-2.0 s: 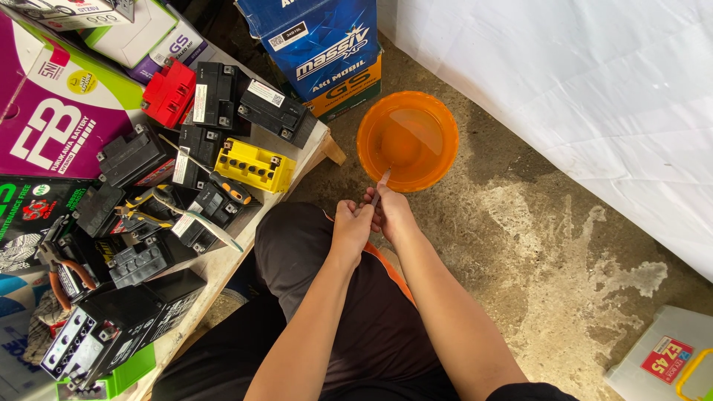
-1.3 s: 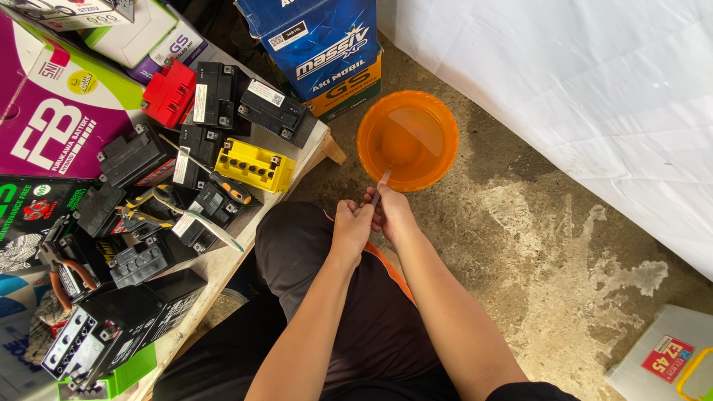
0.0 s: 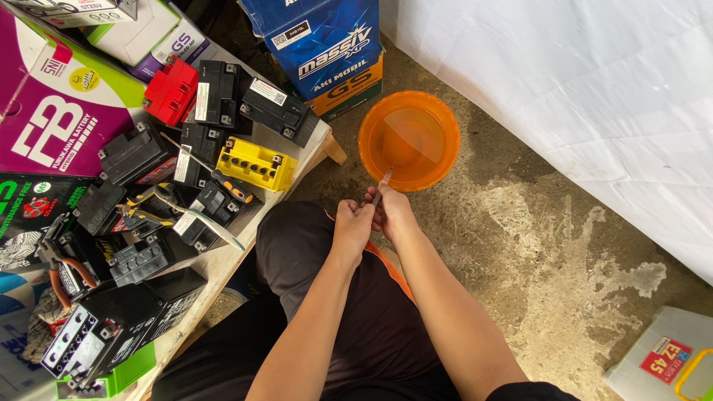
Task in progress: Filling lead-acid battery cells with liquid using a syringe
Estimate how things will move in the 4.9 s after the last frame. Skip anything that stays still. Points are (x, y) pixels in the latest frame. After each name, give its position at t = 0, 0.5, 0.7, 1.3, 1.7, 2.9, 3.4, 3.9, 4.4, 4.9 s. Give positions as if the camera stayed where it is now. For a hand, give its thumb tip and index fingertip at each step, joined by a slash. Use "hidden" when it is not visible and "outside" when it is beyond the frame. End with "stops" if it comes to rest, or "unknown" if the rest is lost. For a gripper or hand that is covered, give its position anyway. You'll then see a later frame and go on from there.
clear plastic syringe with needle: (382, 187) (383, 187) (383, 186) (384, 185) (384, 185) (391, 184) (375, 233) (310, 296) (233, 334) (168, 339)
left hand: (370, 210)/(360, 203) (371, 209)/(361, 202) (371, 209)/(361, 202) (372, 208)/(361, 201) (371, 208)/(362, 201) (375, 221)/(372, 215) (348, 271)/(351, 244) (299, 346)/(304, 321) (260, 387)/(251, 363) (180, 392)/(158, 377)
right hand: (386, 180)/(370, 189) (388, 179)/(372, 187) (388, 179)/(372, 188) (389, 178)/(372, 186) (388, 177)/(372, 185) (388, 180)/(372, 192) (371, 268)/(350, 232) (306, 317)/(297, 301) (246, 349)/(216, 366) (174, 347)/(164, 343)

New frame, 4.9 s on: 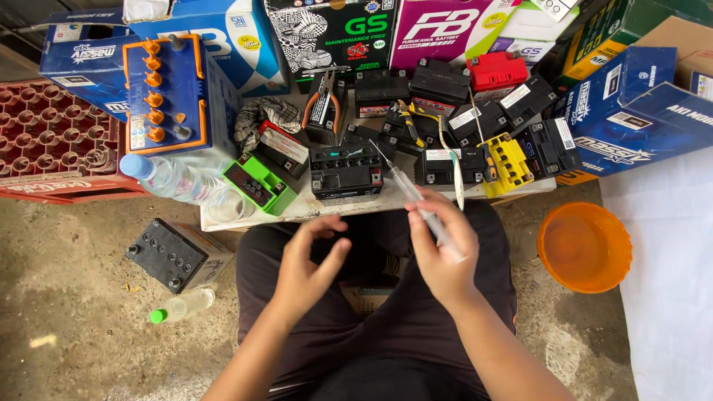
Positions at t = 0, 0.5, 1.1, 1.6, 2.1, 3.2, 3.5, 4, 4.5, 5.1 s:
clear plastic syringe with needle: (419, 204) (423, 140) (411, 120) (411, 117) (397, 123) (389, 129) (387, 129) (385, 130) stops
left hand: (347, 243)/(337, 217) (352, 188)/(304, 129) (362, 194)/(332, 140) stops
right hand: (412, 213)/(416, 204) (427, 146)/(428, 128) (398, 126)/(468, 84) (391, 130)/(477, 74) (379, 139)/(452, 81) (367, 153)/(418, 102) (366, 152)/(415, 104) stops

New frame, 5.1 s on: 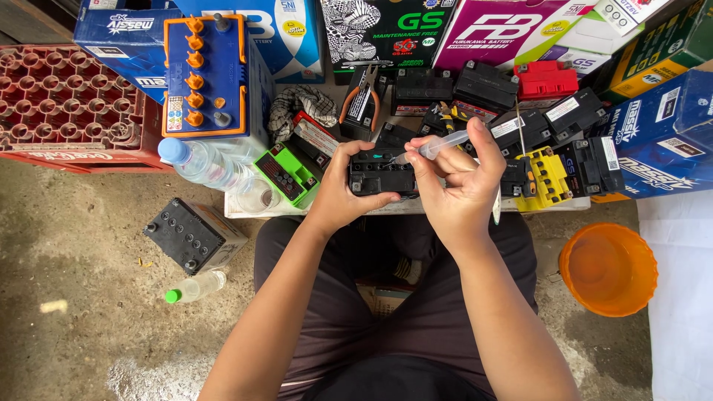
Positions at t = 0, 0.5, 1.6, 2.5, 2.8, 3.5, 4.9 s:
right hand: (410, 160)/(479, 120) (412, 159)/(477, 121) (413, 158)/(479, 120) (412, 157)/(475, 121) (412, 156)/(471, 124) (414, 156)/(467, 125) (418, 153)/(461, 126)

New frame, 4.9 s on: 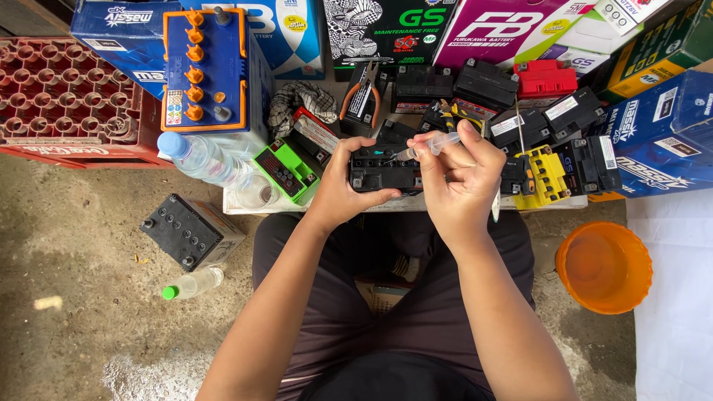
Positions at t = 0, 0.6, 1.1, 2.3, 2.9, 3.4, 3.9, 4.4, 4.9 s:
left hand: (398, 196)/(370, 141) (398, 197)/(371, 142) (397, 196)/(370, 141) (399, 196)/(372, 141) (399, 195)/(356, 124) (398, 194)/(366, 139) stops

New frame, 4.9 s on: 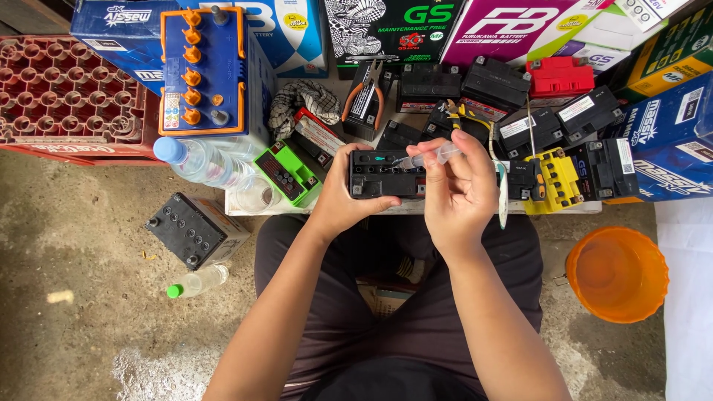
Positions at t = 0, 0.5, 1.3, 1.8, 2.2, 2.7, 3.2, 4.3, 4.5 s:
clear plastic syringe with needle: (431, 156) (429, 158) (425, 158) (421, 159) (422, 155) (420, 155) (417, 152) stops
left hand: (398, 203)/(367, 146) (398, 204)/(367, 147) (399, 203)/(367, 146) (398, 203)/(368, 146) (379, 166)/(388, 130) (407, 177)/(416, 153) (407, 173)/(414, 155) (404, 168)/(410, 148) (405, 168)/(409, 149)
right hand: (430, 157)/(454, 131) (431, 156)/(453, 132) (429, 158)/(444, 137) (424, 158)/(445, 135) (447, 155)/(437, 131) (432, 150)/(416, 136) (426, 141)/(415, 136) (422, 133)/(414, 129) (424, 132)/(414, 129)

